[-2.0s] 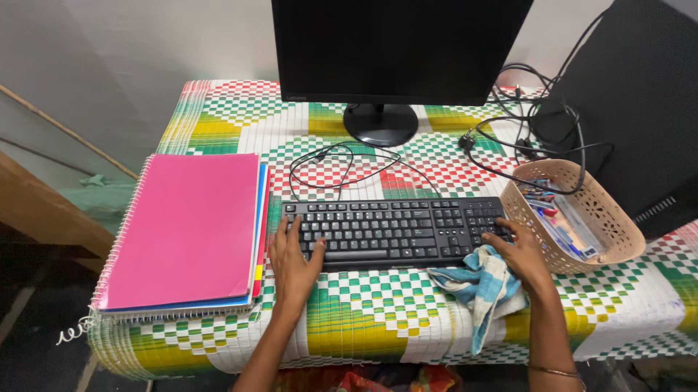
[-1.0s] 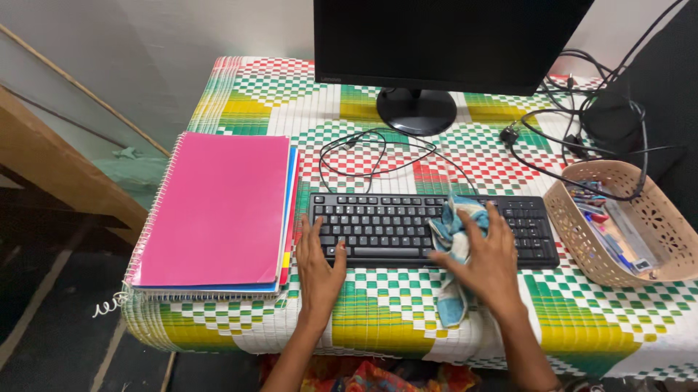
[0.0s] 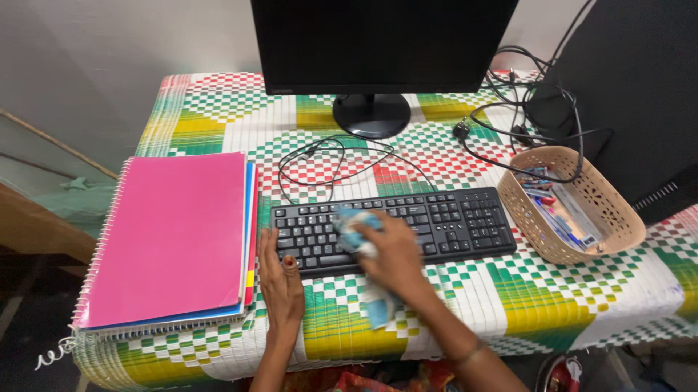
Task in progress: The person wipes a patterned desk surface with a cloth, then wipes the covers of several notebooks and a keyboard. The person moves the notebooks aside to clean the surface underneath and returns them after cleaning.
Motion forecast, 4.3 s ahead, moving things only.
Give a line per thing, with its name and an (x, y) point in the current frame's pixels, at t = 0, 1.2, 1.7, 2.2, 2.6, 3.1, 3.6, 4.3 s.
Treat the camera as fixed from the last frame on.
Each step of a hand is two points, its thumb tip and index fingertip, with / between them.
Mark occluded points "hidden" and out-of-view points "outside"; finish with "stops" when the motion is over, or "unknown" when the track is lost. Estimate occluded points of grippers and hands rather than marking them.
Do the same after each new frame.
blue and white checked cloth: (362, 245) (393, 228) (470, 230) (394, 233) (344, 244) (478, 231) (481, 246) (461, 235)
left hand: (287, 259)/(275, 230) (321, 260)/(293, 236) (316, 259)/(284, 236) (314, 257)/(288, 236) (308, 260)/(285, 238) (310, 260)/(287, 240) (307, 259)/(287, 238) (324, 228)/(305, 205)
right hand: (362, 257)/(357, 227) (388, 233)/(389, 202) (471, 231)/(482, 204) (385, 244)/(390, 212) (341, 259)/(333, 228) (481, 228)/(490, 201) (485, 236)/(502, 209) (460, 245)/(466, 212)

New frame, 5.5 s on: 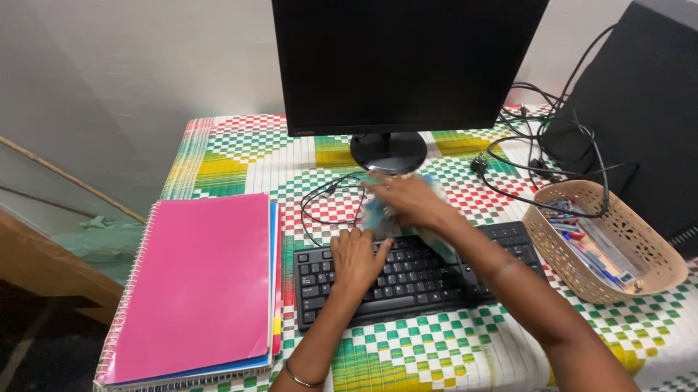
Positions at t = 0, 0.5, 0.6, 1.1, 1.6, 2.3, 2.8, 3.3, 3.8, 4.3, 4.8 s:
blue and white checked cloth: (401, 213) (361, 200) (369, 197) (520, 183) (478, 191) (497, 209) (417, 265) (512, 260) (483, 271) (417, 276) (504, 296)
thin black keyboard cable: (336, 199) (337, 193) (354, 186) (447, 199) (455, 198) (482, 197) stops
left hand: (391, 242)/(371, 240) (388, 244)/(366, 240) (389, 243)/(368, 241) (391, 242)/(369, 245) (390, 245)/(369, 247) (392, 247)/(370, 250) (380, 242)/(370, 240) (382, 240)/(371, 245) (381, 241)/(369, 244) (377, 243)/(365, 247) (360, 241)/(331, 247)
right hand: (393, 216)/(360, 184) (337, 224)/(301, 214) (355, 224)/(322, 205) (478, 187)/(484, 184) (443, 218)/(429, 208) (486, 209)/(462, 169) (404, 281)/(398, 254) (510, 245)/(512, 226) (475, 271)/(482, 244) (409, 289)/(400, 260) (493, 284)/(506, 249)

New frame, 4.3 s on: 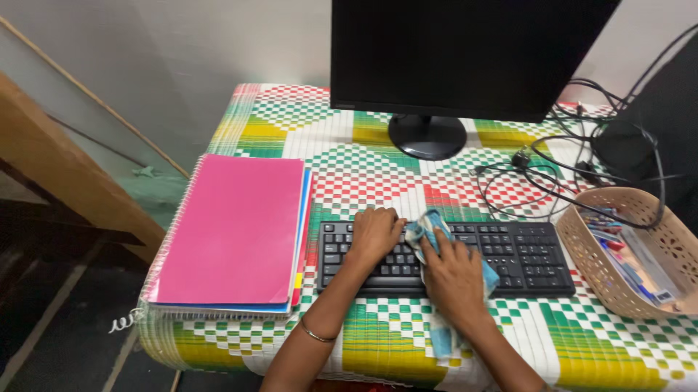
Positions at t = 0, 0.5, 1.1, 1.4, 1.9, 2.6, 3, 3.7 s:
blue and white checked cloth: (440, 256) (526, 290) (553, 312) (538, 282) (532, 282) (520, 288) (459, 270) (439, 273)
black keyboard: (443, 258) (438, 256) (446, 256) (436, 235) stops
left hand: (405, 221)/(393, 224) (389, 217)/(360, 220) (386, 233)/(357, 220) (380, 216)/(353, 206) (376, 207)/(354, 200) (371, 203)/(356, 198) (370, 203)/(355, 198) (362, 263)/(344, 237)
right hand: (430, 267)/(425, 238) (516, 277)/(536, 245) (532, 297)/(573, 254) (523, 274)/(560, 233) (516, 270)/(556, 234) (512, 274)/(533, 236) (438, 264)/(442, 231) (421, 270)/(416, 238)

